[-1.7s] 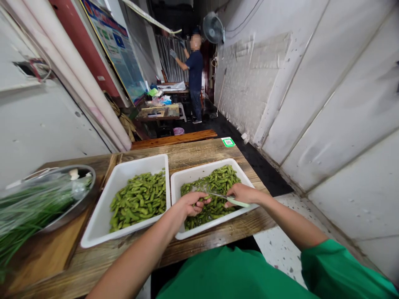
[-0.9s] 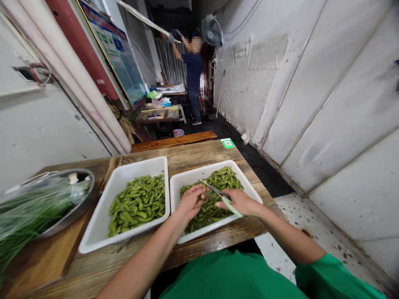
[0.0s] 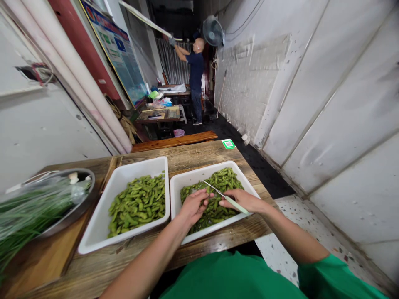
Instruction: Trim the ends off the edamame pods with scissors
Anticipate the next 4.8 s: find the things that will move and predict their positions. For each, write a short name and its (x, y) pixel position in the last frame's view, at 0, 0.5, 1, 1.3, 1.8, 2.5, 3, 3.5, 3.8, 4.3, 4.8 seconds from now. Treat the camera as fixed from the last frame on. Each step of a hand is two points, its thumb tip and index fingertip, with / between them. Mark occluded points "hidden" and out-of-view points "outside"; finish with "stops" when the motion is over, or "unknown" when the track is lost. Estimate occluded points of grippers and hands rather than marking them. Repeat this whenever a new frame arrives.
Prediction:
scissors with pale green handles: (224, 196) (227, 199) (231, 197) (231, 196) (232, 197) (240, 183) (240, 182) (233, 189) (230, 192) (226, 190) (224, 189)
left hand: (210, 195)/(208, 190) (208, 199)/(209, 192) (159, 201)/(159, 189) (154, 187)/(152, 176) (138, 172)/(128, 170) (234, 204)/(240, 195) (217, 200)/(218, 197) (211, 179)/(210, 178) (207, 177)/(207, 177) (209, 180)/(209, 181) (210, 179)/(210, 180)
right hand: (222, 204)/(226, 206) (224, 206)/(228, 207) (229, 203)/(228, 196) (229, 203)/(227, 197) (229, 203)/(228, 196) (235, 189)/(234, 185) (236, 188)/(236, 185) (229, 195)/(229, 191) (226, 198)/(227, 196) (221, 196)/(223, 191) (220, 198)/(224, 189)

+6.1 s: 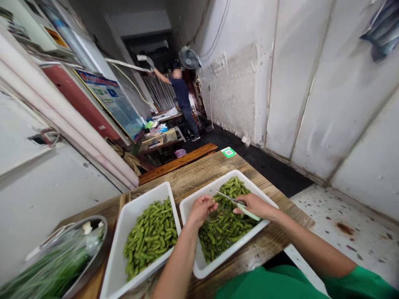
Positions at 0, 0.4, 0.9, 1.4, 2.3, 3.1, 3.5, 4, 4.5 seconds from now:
scissors with pale green handles: (238, 204) (238, 203) (236, 207) (239, 201) (235, 202) (239, 207) (237, 203) (237, 206) (240, 197)
handful of green edamame pods: (211, 202) (212, 202) (215, 202) (214, 201) (211, 201) (212, 208) (208, 200) (213, 203) (225, 199)
left hand: (216, 201)/(213, 200) (217, 199)/(214, 199) (222, 202)/(223, 204) (218, 204)/(217, 202) (219, 200)/(220, 203) (219, 204)/(217, 205) (214, 199)/(211, 198) (222, 202)/(220, 204) (230, 204)/(230, 198)
right hand: (235, 211)/(237, 208) (234, 212)/(239, 207) (234, 217)/(236, 210) (236, 208)/(240, 206) (236, 216)/(236, 205) (237, 215)/(244, 214) (237, 213)/(239, 211) (235, 214)/(243, 214) (237, 204)/(240, 203)

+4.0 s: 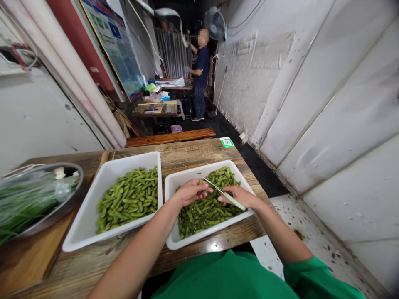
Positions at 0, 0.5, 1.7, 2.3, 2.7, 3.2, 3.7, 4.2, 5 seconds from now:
scissors with pale green handles: (223, 194) (228, 186) (225, 190) (225, 191) (224, 194) (226, 188) stops
handful of green edamame pods: (201, 184) (212, 184) (203, 183) (202, 183) (202, 185) (201, 178) (201, 180) (200, 188) (201, 181)
left hand: (210, 186)/(207, 188) (216, 190)/(217, 184) (213, 184)/(210, 190) (213, 183)/(210, 189) (211, 189)/(206, 190) (207, 177)/(207, 173) (210, 178)/(207, 176) (204, 184)/(203, 182) (209, 186)/(206, 181)
right hand: (220, 200)/(226, 201) (223, 191)/(226, 191) (223, 199)/(224, 196) (223, 199)/(224, 198) (221, 202)/(229, 202) (222, 194)/(225, 197) stops

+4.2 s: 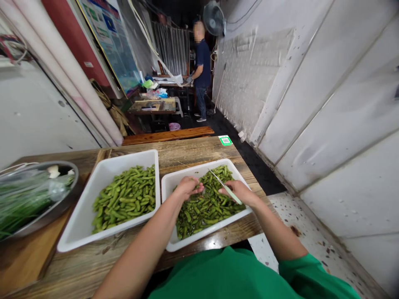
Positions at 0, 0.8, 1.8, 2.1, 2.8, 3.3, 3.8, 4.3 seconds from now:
handful of green edamame pods: (198, 187) (198, 180) (198, 178) (198, 179) (194, 175) (198, 173) (198, 179) (197, 180)
left hand: (202, 182)/(201, 181) (207, 185)/(204, 180) (207, 178)/(204, 178) (209, 179)/(206, 180) (204, 175)/(201, 175) (205, 173)/(201, 174) (209, 177)/(208, 177) (208, 181)/(205, 185)

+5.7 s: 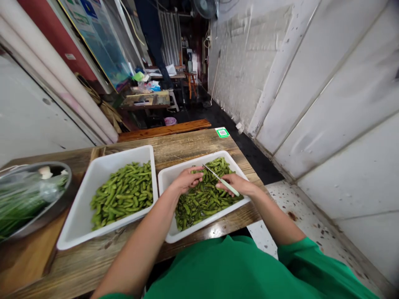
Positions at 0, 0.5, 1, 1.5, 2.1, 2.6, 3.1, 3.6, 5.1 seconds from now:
handful of green edamame pods: (196, 173) (194, 173) (192, 172) (193, 173) (195, 174) (194, 171) (197, 174) (199, 182) (199, 174)

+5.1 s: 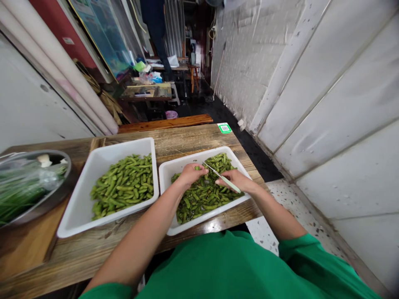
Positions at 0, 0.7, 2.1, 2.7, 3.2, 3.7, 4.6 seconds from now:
left hand: (210, 171)/(205, 172) (202, 162)/(199, 161) (204, 167)/(204, 167) (209, 169)/(206, 171) (206, 170)/(204, 166) (208, 168)/(203, 167) (207, 169)/(201, 169)

